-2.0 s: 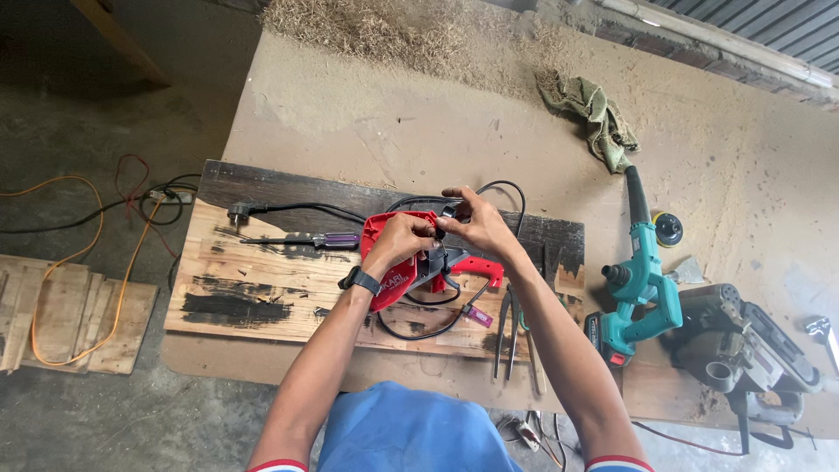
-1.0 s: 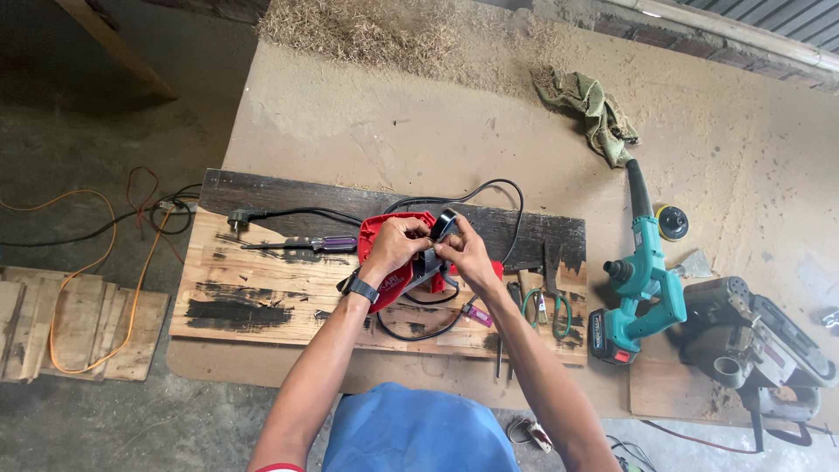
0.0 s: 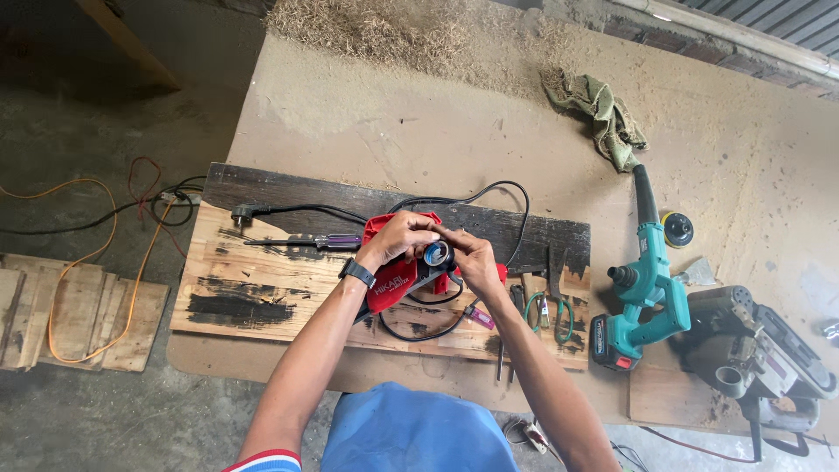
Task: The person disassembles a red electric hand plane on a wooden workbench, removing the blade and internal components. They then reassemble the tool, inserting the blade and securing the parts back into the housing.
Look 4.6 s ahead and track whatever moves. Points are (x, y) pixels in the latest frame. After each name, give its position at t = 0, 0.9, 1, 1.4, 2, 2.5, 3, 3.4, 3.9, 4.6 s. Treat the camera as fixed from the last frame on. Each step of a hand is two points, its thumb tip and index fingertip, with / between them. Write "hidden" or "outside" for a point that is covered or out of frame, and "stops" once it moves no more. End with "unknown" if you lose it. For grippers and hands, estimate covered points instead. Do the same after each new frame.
black electrical tape roll: (437, 253) (429, 263) (433, 261) (437, 251) (442, 238) (451, 223) (446, 234) (438, 246) (442, 249) (442, 237)
left hand: (434, 239)/(435, 242) (435, 245)/(439, 244) (439, 245)/(442, 242) (441, 241)/(440, 241) (437, 246)/(440, 231) (435, 239)/(435, 229) (438, 231)/(443, 238) (447, 227)/(440, 236) (442, 262)/(446, 240) (440, 254)/(438, 228)
right hand: (437, 249)/(437, 229) (444, 251)/(444, 246) (446, 250)/(446, 243) (451, 238)/(439, 233) (443, 235)/(444, 223) (448, 234)/(465, 205) (449, 248)/(456, 234) (446, 253)/(445, 251) (450, 242)/(442, 248) (448, 247)/(450, 228)

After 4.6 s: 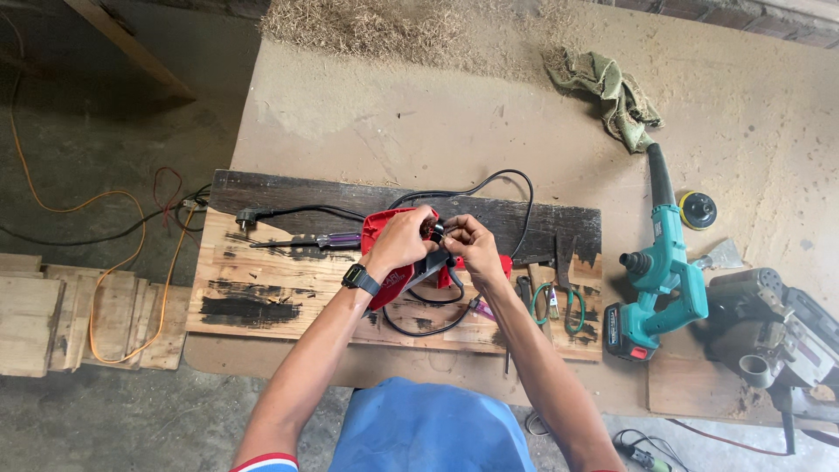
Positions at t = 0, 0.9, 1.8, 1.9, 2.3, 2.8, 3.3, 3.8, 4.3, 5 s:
black electrical tape roll: (438, 233) (445, 224) (451, 232) (448, 236) (439, 256) (436, 253) (441, 237) (445, 215) (448, 234) (429, 245)
left hand: (436, 250)/(433, 224) (438, 235)/(440, 228) (434, 240)/(435, 221) (434, 238)/(436, 214) (435, 238)/(439, 238) (433, 239)/(433, 235) (438, 238)/(434, 232) (437, 235)/(432, 229) (438, 229)/(439, 231) (426, 233)/(427, 233)
right hand: (444, 243)/(446, 223) (441, 241)/(447, 233) (439, 244)/(446, 212) (442, 245)/(448, 219) (442, 246)/(438, 242) (446, 245)/(456, 215) (432, 223)/(440, 214) (451, 212)/(462, 195) (451, 225)/(451, 217) (419, 258)/(428, 238)

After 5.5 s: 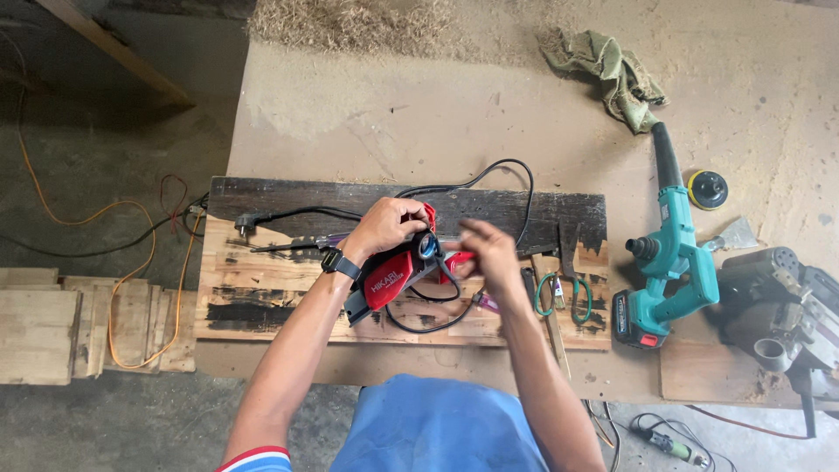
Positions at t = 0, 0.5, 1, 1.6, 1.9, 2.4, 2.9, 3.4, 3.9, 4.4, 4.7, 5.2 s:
black electrical tape roll: (426, 246) (427, 247) (426, 250) (431, 251) (429, 250) (433, 253) (438, 255) (440, 260) (455, 270) (500, 319) (511, 330) (498, 331)
red and grey electric hand planer: (392, 264) (393, 263) (394, 265) (394, 264) (394, 265) (395, 263) (395, 265) (401, 271) (418, 299) (428, 301) stops
left hand: (425, 227)/(424, 227) (429, 231)/(430, 227) (430, 228)/(425, 228) (429, 234)/(425, 236) (432, 230)/(428, 231) (435, 234)/(430, 234) (436, 238)/(431, 237) (442, 239)/(436, 237) (451, 251)/(446, 250) (498, 301)/(490, 298) (505, 314)/(504, 312) (504, 344)/(496, 341)
right hand: (462, 236)/(461, 221) (438, 237)/(425, 232) (431, 239)/(438, 235) (442, 245)/(436, 238) (445, 236)/(443, 242) (436, 253)/(440, 222) (445, 238)/(441, 239) (452, 248)/(446, 248) (462, 262)/(454, 248) (496, 321)/(495, 286) (513, 328)/(512, 317) (513, 339)/(514, 324)

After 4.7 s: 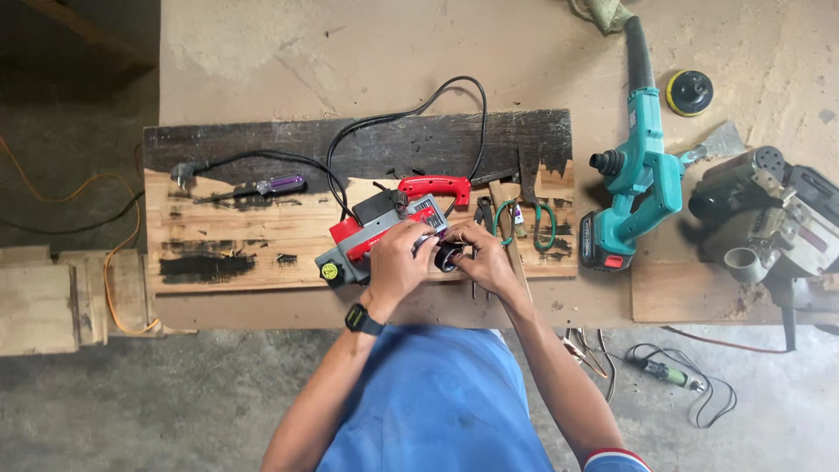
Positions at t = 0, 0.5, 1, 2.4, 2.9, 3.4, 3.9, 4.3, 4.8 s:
black electrical tape roll: (447, 257) (438, 260) (449, 256) (452, 227) (457, 222) (467, 218) (464, 212) (458, 221) (452, 242)
left hand: (436, 239)/(435, 237) (444, 273)/(436, 271) (441, 263)/(439, 250) (438, 248)/(435, 233) (452, 225)/(450, 219) (455, 227)/(457, 221) (470, 210)/(466, 204) (465, 217)/(463, 212) (455, 255)/(447, 255)
right hand: (450, 255)/(447, 243) (452, 267)/(453, 252) (461, 268)/(459, 265) (462, 226)/(466, 227) (456, 217)/(464, 180) (465, 231)/(472, 226) (468, 227)/(473, 227) (462, 227)/(459, 229) (456, 224)/(455, 228)

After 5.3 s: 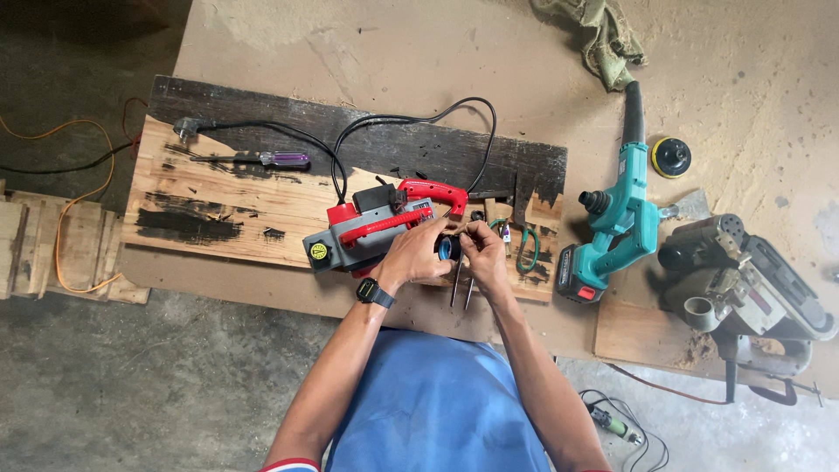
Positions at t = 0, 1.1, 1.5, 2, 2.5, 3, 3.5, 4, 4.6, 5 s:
black electrical tape roll: (448, 246) (456, 214) (448, 238) (444, 246) (441, 248) (444, 236) (443, 236) (445, 228) (448, 213) (441, 192)
left hand: (450, 267)/(451, 230) (451, 202)/(438, 187) (455, 230)/(447, 216) (444, 258)/(441, 251) (453, 249)/(436, 224) (450, 235)/(443, 229) (447, 233)/(440, 228) (441, 231)/(446, 227) (440, 230)/(438, 226) (442, 222)/(443, 216)
right hand: (459, 235)/(458, 235) (449, 234)/(455, 231) (450, 234)/(447, 231) (458, 244)/(449, 233) (457, 237)/(453, 232) (457, 228)/(452, 224) (461, 237)/(453, 212) (434, 222)/(441, 219) (442, 213)/(445, 217) (436, 208)/(437, 199)

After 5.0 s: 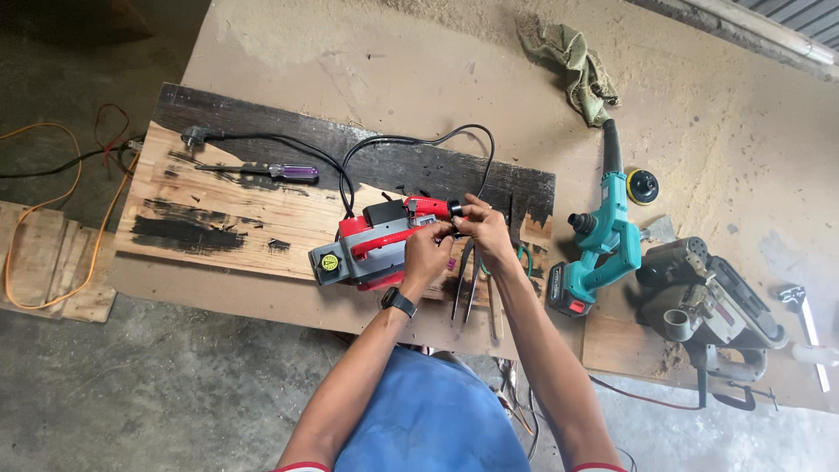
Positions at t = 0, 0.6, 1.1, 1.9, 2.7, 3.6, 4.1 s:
black electrical tape roll: (455, 208) (453, 240) (448, 241) (458, 236) (464, 223) (471, 222) (457, 227)
left hand: (454, 236)/(455, 231) (443, 227)/(455, 229) (449, 232)/(455, 224) (455, 232)/(456, 223) (456, 223)/(463, 206) (459, 238)/(490, 204) (446, 236)/(454, 214)
right hand: (450, 223)/(450, 214) (442, 257)/(452, 246) (431, 251)/(441, 244) (472, 228)/(467, 225) (473, 223)/(471, 223) (465, 233)/(460, 223) (462, 229)/(458, 229)

